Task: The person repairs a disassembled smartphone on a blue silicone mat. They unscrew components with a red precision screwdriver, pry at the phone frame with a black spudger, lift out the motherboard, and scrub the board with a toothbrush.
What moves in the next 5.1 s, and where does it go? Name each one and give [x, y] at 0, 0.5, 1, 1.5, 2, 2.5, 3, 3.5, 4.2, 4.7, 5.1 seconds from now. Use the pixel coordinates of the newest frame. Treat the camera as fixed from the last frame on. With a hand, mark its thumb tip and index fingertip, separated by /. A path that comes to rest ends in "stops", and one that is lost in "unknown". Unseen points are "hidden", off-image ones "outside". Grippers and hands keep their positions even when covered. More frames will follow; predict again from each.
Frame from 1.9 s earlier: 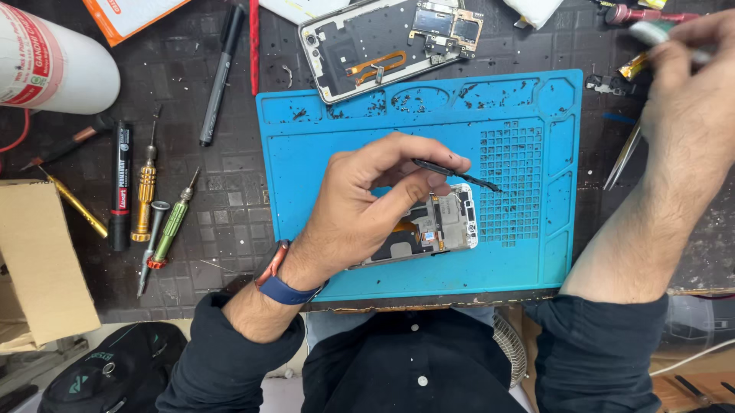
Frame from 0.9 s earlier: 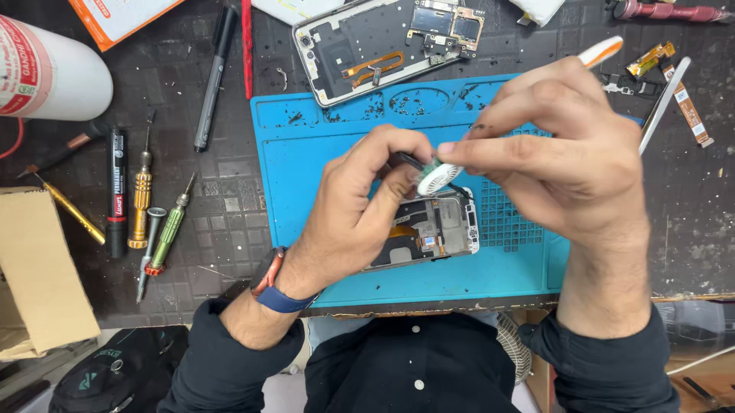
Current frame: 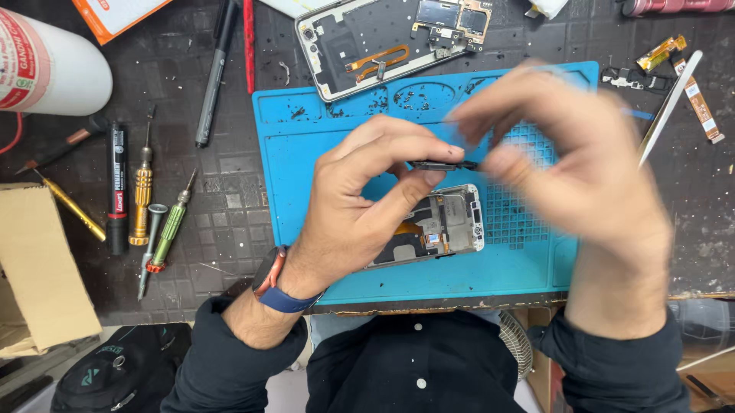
black phone speaker module: [443, 165] [465, 136] [584, 73] [574, 67] [546, 86] [477, 96] [396, 154] [359, 157] [358, 162] [362, 205] [343, 201]
white phone frame with orange ribbon cable: [416, 228] [416, 228] [416, 228] [405, 231] [450, 217] [437, 220] [437, 220] [437, 220] [437, 220] [437, 220] [435, 209]
left hand: [436, 175]/[447, 161] [424, 181]/[404, 128] [376, 233]/[342, 168] [371, 267]/[337, 206] [399, 246]/[390, 180] [398, 239]/[368, 164] [372, 220]/[351, 205] [384, 226]/[373, 213] [365, 225]/[343, 205] [342, 216]/[337, 200] [331, 214]/[323, 204]
right hand: [491, 156]/[490, 116] [469, 143]/[477, 131] [567, 79]/[602, 79] [559, 75]/[590, 80] [547, 146]/[580, 96] [464, 129]/[482, 85] [416, 157]/[406, 128] [394, 157]/[377, 148] [387, 161]/[368, 140] [371, 191]/[362, 184] [385, 216]/[378, 189]

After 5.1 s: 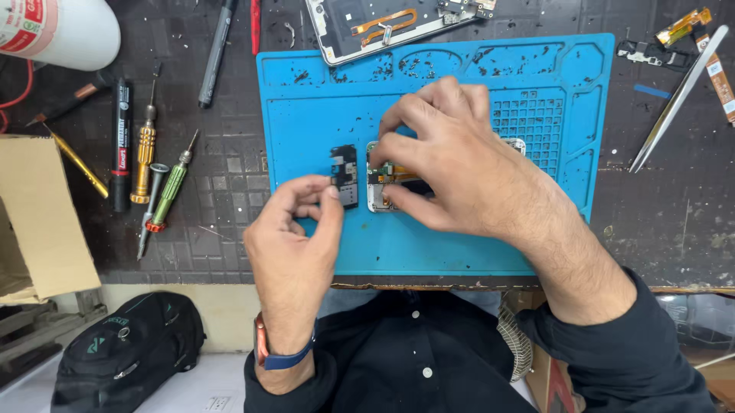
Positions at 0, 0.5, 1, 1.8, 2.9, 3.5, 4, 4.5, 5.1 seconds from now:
black phone speaker module: [345, 177] [345, 183] [366, 175] [376, 179] [382, 175] [383, 177] [383, 176] [385, 175] [422, 103]
white phone frame with orange ribbon cable: [434, 179] [439, 178] [439, 181] [439, 181] [450, 175] [450, 176] [450, 176] [452, 179] [443, 154]
left hand: [332, 188]/[325, 179] [336, 198]/[329, 188] [356, 186]/[345, 180] [363, 189]/[351, 172] [368, 190]/[362, 166] [368, 192]/[354, 169] [368, 193]/[360, 175] [376, 198]/[361, 173] [393, 130]/[396, 120]
right hand: [386, 192]/[380, 164] [386, 196]/[372, 177] [397, 194]/[390, 180] [396, 192]/[393, 172] [388, 205]/[380, 138] [388, 206]/[380, 142] [386, 212]/[376, 142] [392, 208]/[385, 131] [427, 141]/[448, 66]

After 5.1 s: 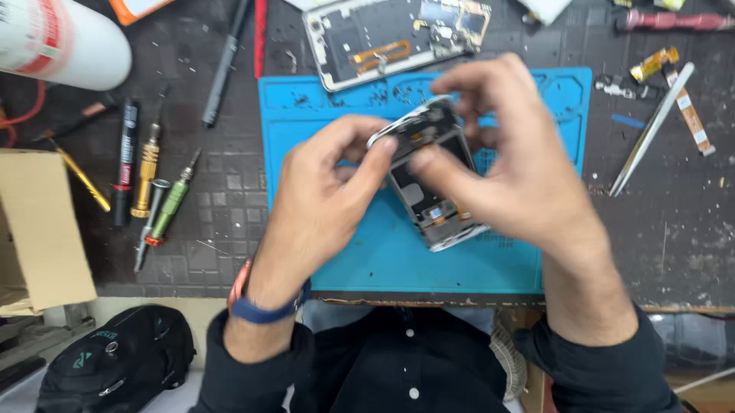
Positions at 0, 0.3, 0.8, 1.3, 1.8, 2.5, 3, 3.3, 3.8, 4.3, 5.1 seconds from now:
black phone speaker module: [416, 126] [443, 111] [448, 115] [452, 118] [447, 119] [442, 116] [447, 118] [444, 121] [443, 122] [436, 136] [431, 155]
white phone frame with orange ribbon cable: [434, 176] [447, 166] [453, 172] [456, 172] [456, 171] [445, 170] [440, 174] [439, 176] [442, 179] [427, 188] [426, 200]
left hand: [388, 151]/[391, 141] [420, 115]/[418, 109] [432, 129]/[430, 121] [436, 131]/[433, 120] [435, 134]/[435, 121] [424, 129]/[429, 114] [425, 122]/[425, 124] [428, 127]/[425, 127] [439, 136]/[436, 122] [442, 142]/[443, 129] [443, 158]/[436, 161]
right hand: [420, 162]/[440, 92] [457, 114]/[464, 92] [458, 110]/[461, 105] [460, 104]/[467, 105] [455, 105]/[467, 108] [450, 97]/[454, 110] [480, 88]/[458, 108] [454, 109]/[453, 109] [454, 109]/[452, 117] [456, 120]/[464, 127] [467, 144]/[459, 143]

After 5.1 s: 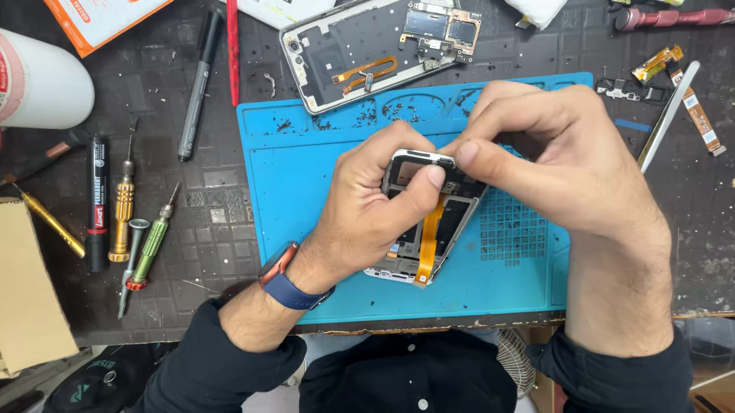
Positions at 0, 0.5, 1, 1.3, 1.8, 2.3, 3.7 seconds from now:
black phone speaker module: [427, 176] [429, 183] [428, 189] [430, 181] [466, 177] [459, 207] [450, 211]
white phone frame with orange ribbon cable: [425, 220] [423, 226] [424, 231] [425, 225] [428, 215] [415, 225] [383, 215]
left hand: [441, 175]/[433, 178] [443, 187]/[436, 182] [437, 195]/[432, 181] [444, 191]/[435, 171] [447, 187]/[458, 127] [458, 241]/[454, 163] [430, 250]/[447, 231]
right hand: [464, 159]/[456, 158] [472, 170]/[461, 172] [456, 180]/[459, 177] [461, 168]/[467, 164] [493, 173]/[492, 170] [475, 207]/[483, 191] [503, 124]/[520, 132]

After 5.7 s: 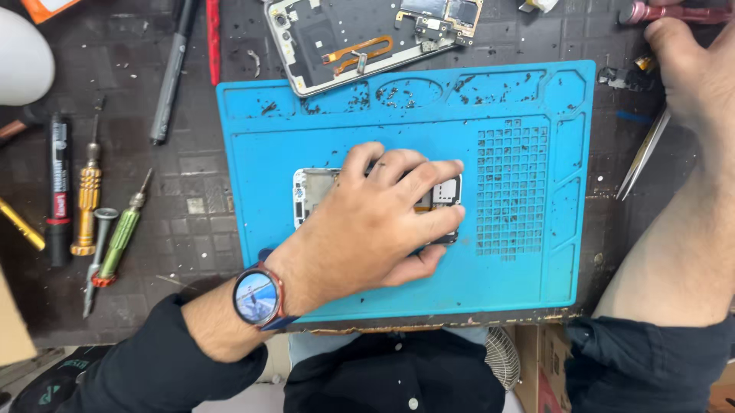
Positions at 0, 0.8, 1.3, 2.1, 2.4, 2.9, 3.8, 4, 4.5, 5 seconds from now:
red precision screwdriver: [678, 14] [521, 54] [492, 73] [518, 56] [550, 71] [520, 113] [511, 114] [511, 114] [511, 126] [471, 190]
right hand: [660, 15]/outside [538, 77]/[561, 46] [504, 79]/[543, 49] [529, 57]/[541, 40] [544, 89]/[519, 95] [512, 149]/[540, 69] [505, 148]/[530, 68] [505, 147]/[528, 66] [502, 159]/[530, 88] [497, 212]/[502, 189]

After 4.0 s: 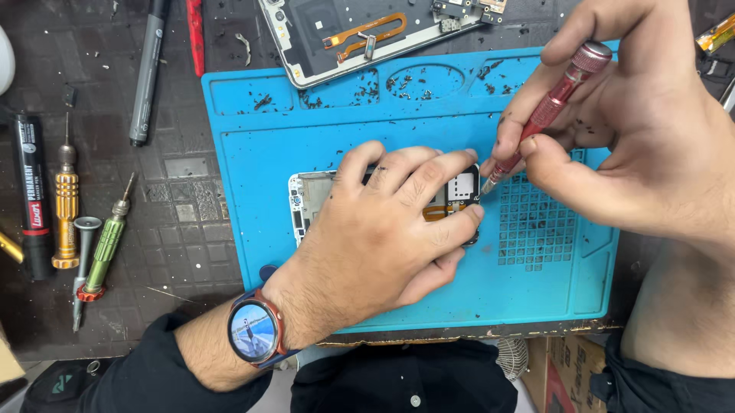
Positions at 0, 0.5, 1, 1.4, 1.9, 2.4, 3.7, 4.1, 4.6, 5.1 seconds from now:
red precision screwdriver: [549, 109] [550, 126] [500, 201] [484, 214] [525, 214] [517, 212] [513, 208] [522, 212] [530, 215] [519, 216]
right hand: [531, 142]/[565, 48] [528, 156]/[569, 76] [522, 216]/[531, 194] [553, 262]/[479, 219] [510, 250]/[563, 231] [531, 228]/[541, 222] [486, 224]/[532, 205] [509, 219]/[545, 213] [496, 231]/[557, 215] [515, 220]/[548, 204]

